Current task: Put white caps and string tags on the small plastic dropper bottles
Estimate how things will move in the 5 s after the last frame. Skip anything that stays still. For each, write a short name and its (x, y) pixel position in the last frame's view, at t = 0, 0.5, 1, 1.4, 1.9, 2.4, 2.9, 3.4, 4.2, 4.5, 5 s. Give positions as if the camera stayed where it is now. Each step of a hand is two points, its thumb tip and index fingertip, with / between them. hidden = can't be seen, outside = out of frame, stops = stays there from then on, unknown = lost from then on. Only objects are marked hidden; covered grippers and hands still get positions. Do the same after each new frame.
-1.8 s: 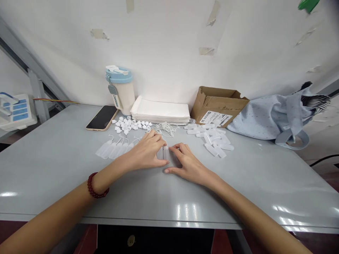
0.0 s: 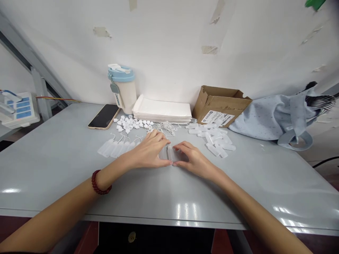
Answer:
left hand: (172, 163)/(170, 145) (175, 163)/(169, 147) (169, 163)/(167, 148) (169, 162)/(167, 147) (170, 162)/(168, 146) (170, 163)/(168, 147) (168, 162)/(166, 147) (167, 163)/(166, 147) (152, 129)/(152, 130) (150, 132)/(151, 132) (156, 133)/(156, 134)
right hand: (174, 164)/(172, 150) (175, 165)/(172, 148) (174, 167)/(171, 150) (174, 167)/(171, 150) (174, 167)/(171, 151) (174, 167)/(171, 151) (174, 167)/(172, 150) (174, 167)/(171, 150) (201, 147)/(200, 138) (212, 148)/(211, 143) (215, 146)/(211, 143)

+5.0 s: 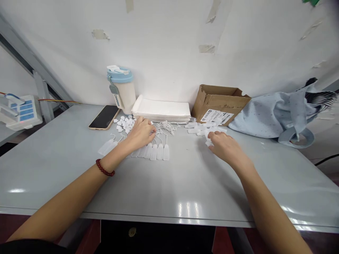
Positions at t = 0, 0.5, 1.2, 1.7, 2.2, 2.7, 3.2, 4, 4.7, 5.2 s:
translucent dropper bottle: (209, 143) (209, 143) (201, 139) (175, 152) (173, 151) (176, 150) (177, 150) (179, 150) (177, 150) (177, 151)
white cap with thin stem: hidden hidden (155, 120) (168, 135) (170, 141) (174, 143) (175, 141) (180, 138) (179, 140) (177, 143)
left hand: (156, 132)/(156, 134) (156, 131)/(154, 135) (152, 114)/(150, 117) (168, 131)/(167, 137) (172, 135)/(171, 141) (174, 142)/(173, 140) (176, 143)/(174, 142) (183, 159)/(181, 138) (178, 157)/(181, 141) (178, 158)/(178, 143)
right hand: (214, 144)/(211, 142) (215, 144)/(209, 144) (201, 142)/(198, 137) (176, 154)/(175, 142) (175, 155)/(173, 146) (176, 151)/(177, 146) (177, 148)/(176, 140) (182, 144)/(174, 139) (179, 145)/(172, 142) (177, 150)/(175, 154)

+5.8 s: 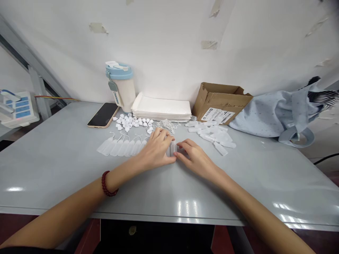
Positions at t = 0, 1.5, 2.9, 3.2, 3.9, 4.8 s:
translucent dropper bottle: (208, 138) (208, 138) hidden (208, 136) (206, 136) (180, 143)
white cap with thin stem: hidden hidden hidden hidden (150, 114) (175, 136)
left hand: (174, 153)/(175, 142) (174, 159)/(172, 145) (155, 133)/(161, 135) (155, 133)/(161, 133) (151, 117)/(156, 113) (171, 143)/(177, 141)
right hand: (176, 153)/(175, 149) (177, 151)/(174, 148) (206, 144)/(203, 140) (210, 139)/(206, 135) (206, 138)/(202, 134) (183, 147)/(179, 137)

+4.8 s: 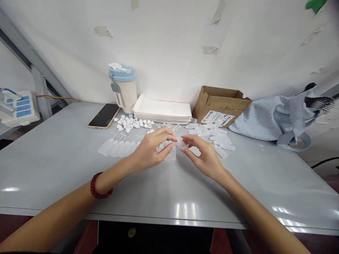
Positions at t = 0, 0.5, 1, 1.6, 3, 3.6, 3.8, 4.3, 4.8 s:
translucent dropper bottle: (181, 145) (181, 144) (182, 141) (181, 149) (180, 153) stops
white cap with thin stem: (176, 138) (178, 137) (181, 135) (182, 138) (180, 145) stops
left hand: (172, 144)/(179, 143) (170, 148)/(181, 147) (171, 148)/(182, 149) (181, 158)/(185, 140) (181, 159)/(180, 148) (183, 162)/(179, 145) (183, 160)/(180, 146) (182, 160)/(179, 148) (181, 158)/(179, 147)
right hand: (183, 149)/(180, 139) (183, 149)/(177, 136) (183, 147)/(180, 135) (184, 150)/(174, 141) (186, 151)/(180, 152) (187, 151)/(182, 152) (187, 151)/(182, 153) (187, 151)/(182, 152) (186, 151)/(180, 151)

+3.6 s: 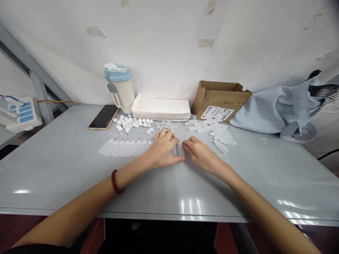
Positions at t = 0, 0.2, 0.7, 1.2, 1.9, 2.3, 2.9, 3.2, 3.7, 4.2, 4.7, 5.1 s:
translucent dropper bottle: (221, 147) (221, 147) (221, 147) (221, 147) (221, 147) (221, 147) (221, 147) (221, 147) (221, 147) (221, 147) (219, 144) (204, 137)
left hand: (183, 159)/(179, 142) (183, 157)/(179, 143) (182, 157)/(179, 145) (181, 155)/(179, 144) (180, 158)/(178, 143) (181, 159)/(178, 143) (181, 158)/(177, 144) (180, 157)/(177, 144) (181, 160)/(178, 144) (151, 126)/(155, 127) (155, 133)/(164, 132) (148, 119)/(155, 113)
right hand: (187, 147)/(182, 149) (187, 148)/(182, 150) (187, 148)/(182, 149) (186, 147)/(180, 148) (187, 147)/(181, 148) (187, 147)/(183, 151) (186, 148)/(179, 148) (185, 149)/(179, 149) (186, 148)/(180, 150) (216, 140)/(214, 139) (225, 149)/(225, 148) (198, 138)/(202, 139)

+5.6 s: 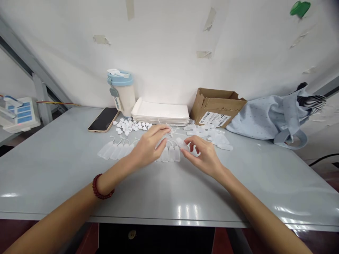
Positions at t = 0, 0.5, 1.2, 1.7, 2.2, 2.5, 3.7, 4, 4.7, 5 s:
translucent dropper bottle: (182, 145) (182, 143) (183, 141) (184, 140) (181, 149) (181, 152) stops
white cap with thin stem: (171, 133) (178, 134) (180, 136) (183, 135) (183, 139) (181, 142) (182, 146) stops
left hand: (166, 138)/(173, 132) (172, 146)/(182, 137) (171, 151)/(185, 145) (172, 152)/(187, 149) (182, 159)/(185, 139) (182, 162)/(183, 143) (183, 159)/(183, 148) stops
right hand: (183, 149)/(185, 147) (183, 147)/(184, 144) (183, 148)/(183, 134) (184, 148)/(182, 134) (183, 152)/(174, 143) (183, 154)/(174, 150) (187, 153)/(193, 159) (187, 152)/(186, 157) (185, 152)/(185, 157) (185, 152)/(188, 158)

